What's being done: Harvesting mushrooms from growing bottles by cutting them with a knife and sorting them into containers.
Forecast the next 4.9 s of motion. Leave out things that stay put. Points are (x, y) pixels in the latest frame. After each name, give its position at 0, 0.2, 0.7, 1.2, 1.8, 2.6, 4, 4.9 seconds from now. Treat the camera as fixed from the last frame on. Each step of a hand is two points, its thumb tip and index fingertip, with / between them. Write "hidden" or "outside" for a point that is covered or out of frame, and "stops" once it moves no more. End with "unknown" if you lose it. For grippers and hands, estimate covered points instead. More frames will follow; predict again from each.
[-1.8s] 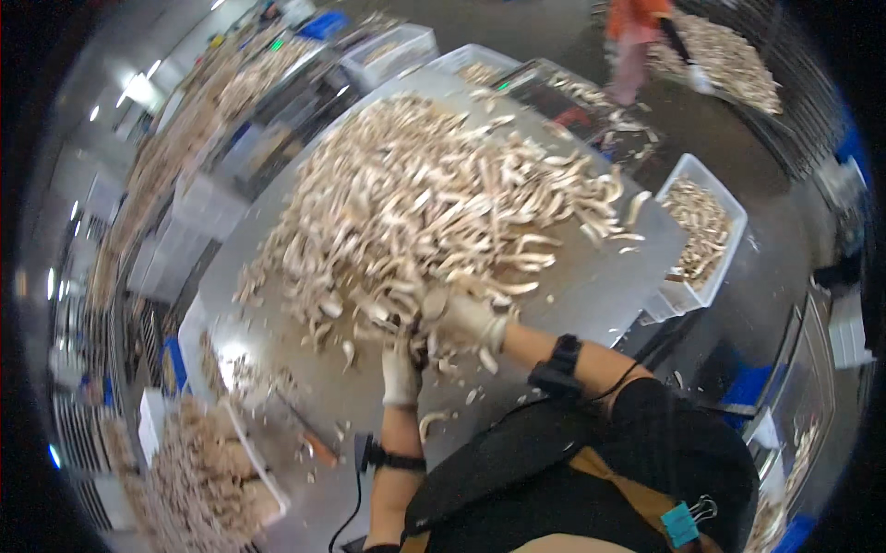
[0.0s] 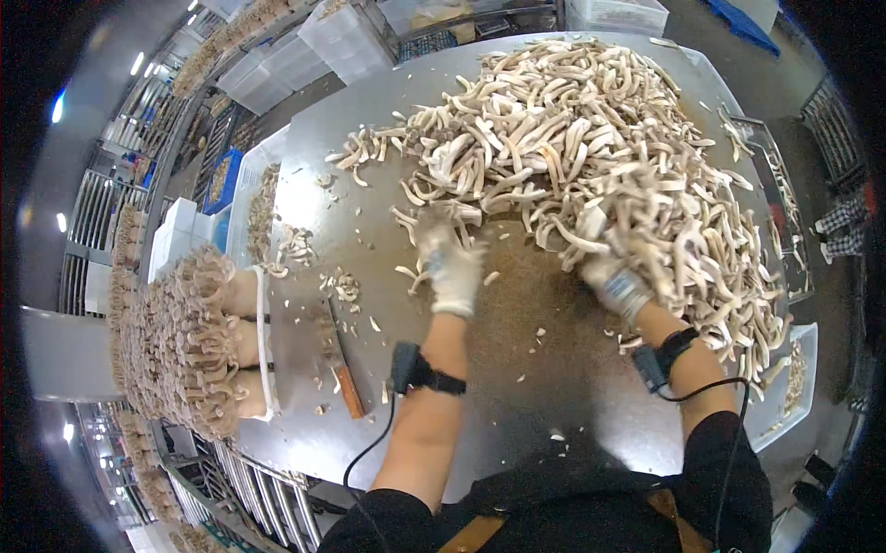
pile of loose cut mushrooms: (595, 173) (589, 165) (551, 152) (612, 167) (655, 186) (660, 202) (610, 182) (604, 173)
left hand: (485, 244)/(461, 223) (477, 262)/(450, 236) (422, 290)/(408, 278) (494, 170)/(496, 154) (547, 286)/(574, 278) (579, 313)/(574, 284) (546, 271)/(541, 253) (487, 200)/(479, 191)
right hand: (585, 267)/(581, 253) (565, 232)/(560, 217) (528, 225)/(525, 201) (622, 257)/(628, 233) (571, 297)/(562, 276) (584, 296)/(596, 258) (576, 294)/(580, 271) (512, 370)/(499, 347)

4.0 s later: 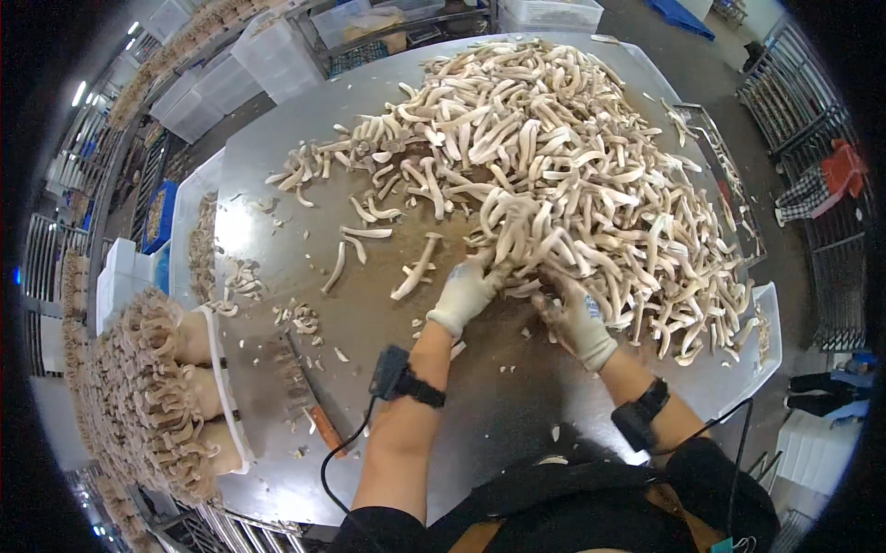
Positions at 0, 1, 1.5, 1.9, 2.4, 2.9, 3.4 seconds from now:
pile of loose cut mushrooms: (561, 180) (553, 171) (585, 179) (585, 200) (618, 212) (618, 232) (633, 219)
left hand: (507, 277)/(497, 259) (436, 213)/(425, 205) (426, 150)/(416, 142) (447, 327)/(457, 294) (458, 357)/(489, 331) (538, 398)/(528, 371) (523, 397)/(513, 386)
right hand: (541, 295)/(542, 271) (489, 382)/(471, 361) (460, 375)/(442, 349) (459, 283)/(456, 267) (470, 363)/(465, 324) (532, 360)/(521, 332) (524, 368)/(524, 337)

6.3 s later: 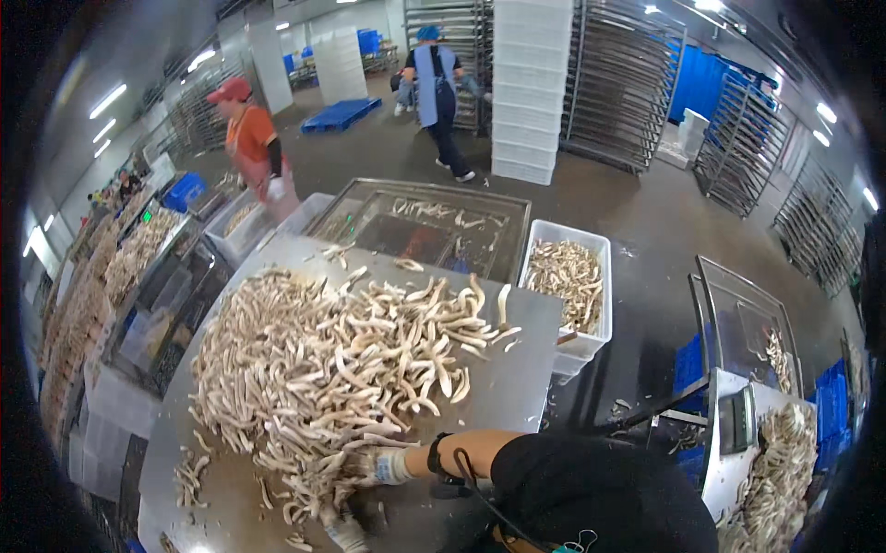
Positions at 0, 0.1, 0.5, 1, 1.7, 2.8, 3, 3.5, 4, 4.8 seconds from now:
cleaver knife with orange wooden handle: outside outside outside outside outside (300, 552) outside outside (251, 463) (337, 518)
pile of loose cut mushrooms: (325, 373) (343, 362) (329, 366) (311, 353) stops
left hand: (346, 509)/(333, 499) (345, 499)/(330, 487) (339, 539)/(332, 546) (274, 421)/(259, 412) outside outside outside outside outside outside
right hand: (376, 481)/(359, 474) (376, 467)/(360, 458) (392, 531)/(369, 530) (327, 412)/(320, 402) (377, 441)/(372, 440) (366, 552)/(352, 535) outside outside (297, 463)/(294, 454) (383, 515)/(383, 509)

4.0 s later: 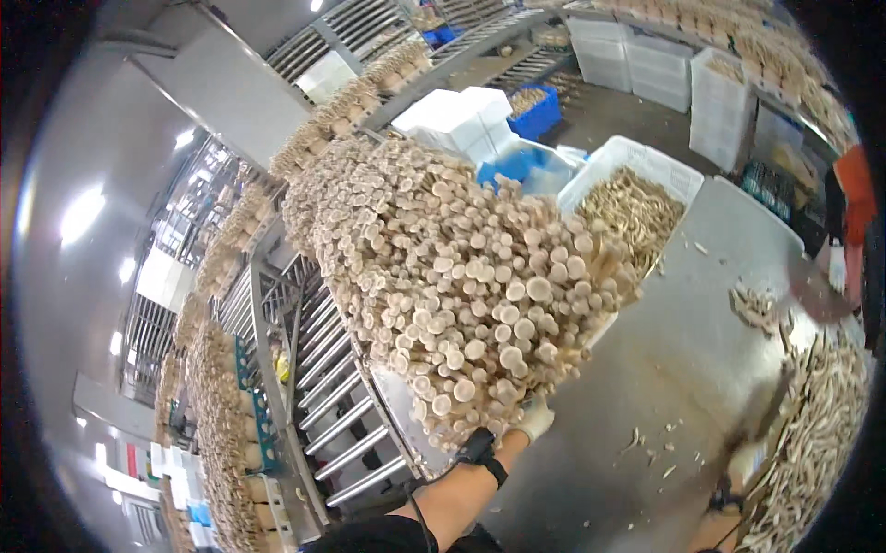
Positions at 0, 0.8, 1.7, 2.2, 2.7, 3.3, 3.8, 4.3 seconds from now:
cleaver knife with orange wooden handle: (760, 415) (686, 534) outside outside outside outside outside outside
white crate of mushroom growing bottles: (498, 304) (495, 313) (570, 429) (541, 427) (602, 416) (632, 487) (650, 494) (594, 484)
left hand: (547, 409)/(533, 385) (542, 405)/(535, 396) (460, 485)/(466, 472) (508, 518)/(521, 509) (430, 474)/(441, 467) (479, 496)/(494, 485) (489, 492)/(507, 483) (416, 437)/(425, 353)
right hand: (738, 452)/(745, 446) (661, 549)/(664, 546) outside outside outside outside outside outside

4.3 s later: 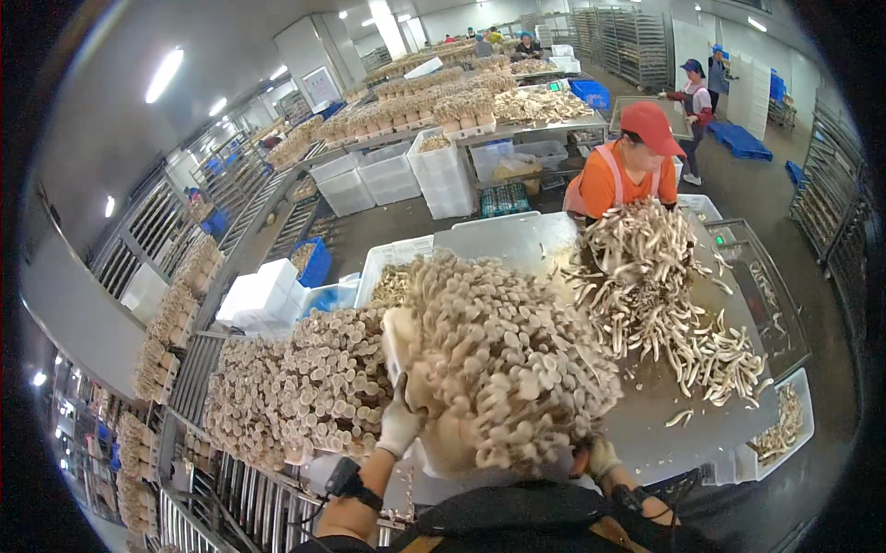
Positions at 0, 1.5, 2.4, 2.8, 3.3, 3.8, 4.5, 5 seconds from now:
cleaver knife with orange wooden handle: (581, 456) (546, 368) (546, 388) (538, 398) (569, 376) (467, 347) hidden hidden
white crate of mushroom growing bottles: (496, 371) (470, 348) (469, 353) (465, 356) (462, 364) (451, 366) stops
left hand: (427, 409)/(404, 376) (487, 424)/(485, 387) (480, 440)/(473, 405) (468, 433)/(468, 408) (465, 448)/(460, 415) (460, 380)/(439, 350) (437, 380)/(430, 367) (493, 329)/(505, 302)
right hand: (576, 453)/(578, 442) (586, 399)/(576, 380) (585, 417)/(577, 400) (576, 424)/(570, 411) (600, 403)/(596, 385) (511, 381)/(503, 365) (510, 370)/(510, 362) (496, 368)/(492, 353)

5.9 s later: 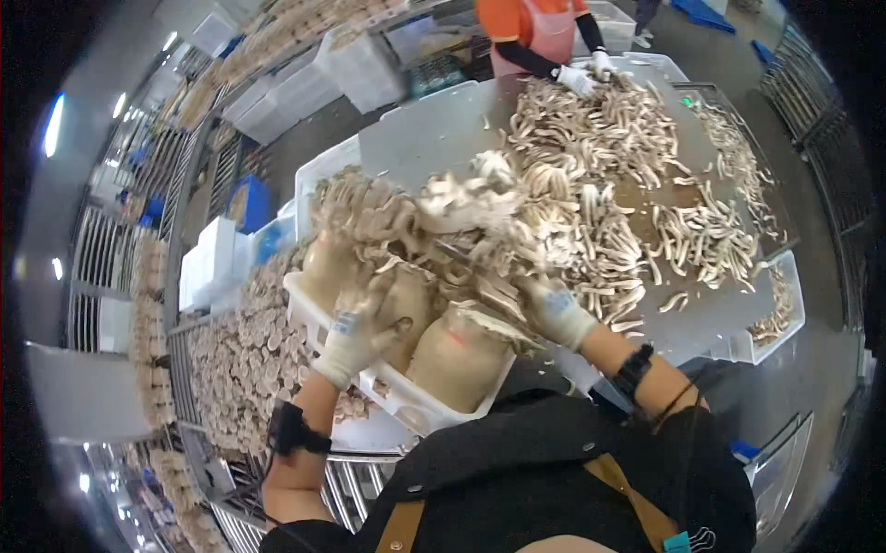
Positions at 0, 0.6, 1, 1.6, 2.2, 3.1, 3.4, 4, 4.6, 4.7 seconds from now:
cleaver knife with orange wooden handle: (471, 265) (449, 284) (456, 274) (464, 262) (469, 271) (506, 278) (523, 281) (319, 234) hidden hidden
white crate of mushroom growing bottles: (401, 318) (389, 321) (402, 322) (395, 321) (399, 309) (398, 320) (410, 309) (390, 333) (389, 333) (408, 319)
left hand: (407, 326)/(391, 275) (411, 342)/(394, 290) (407, 347)/(391, 295) (408, 343)/(395, 290) (413, 342)/(401, 292) (421, 307)/(403, 270) (364, 277)/(357, 249) (288, 298)/(286, 285) (311, 209)/(302, 208) (335, 191)/(335, 210)
right hand: (519, 305)/(514, 292) (488, 304)/(481, 289) (463, 291)/(463, 283) (504, 281)/(500, 269) (496, 289)/(494, 279) (492, 305)/(489, 295) (547, 298)/(542, 288) (371, 262)/(361, 240) (336, 262)/(332, 252) (361, 246)/(354, 235)

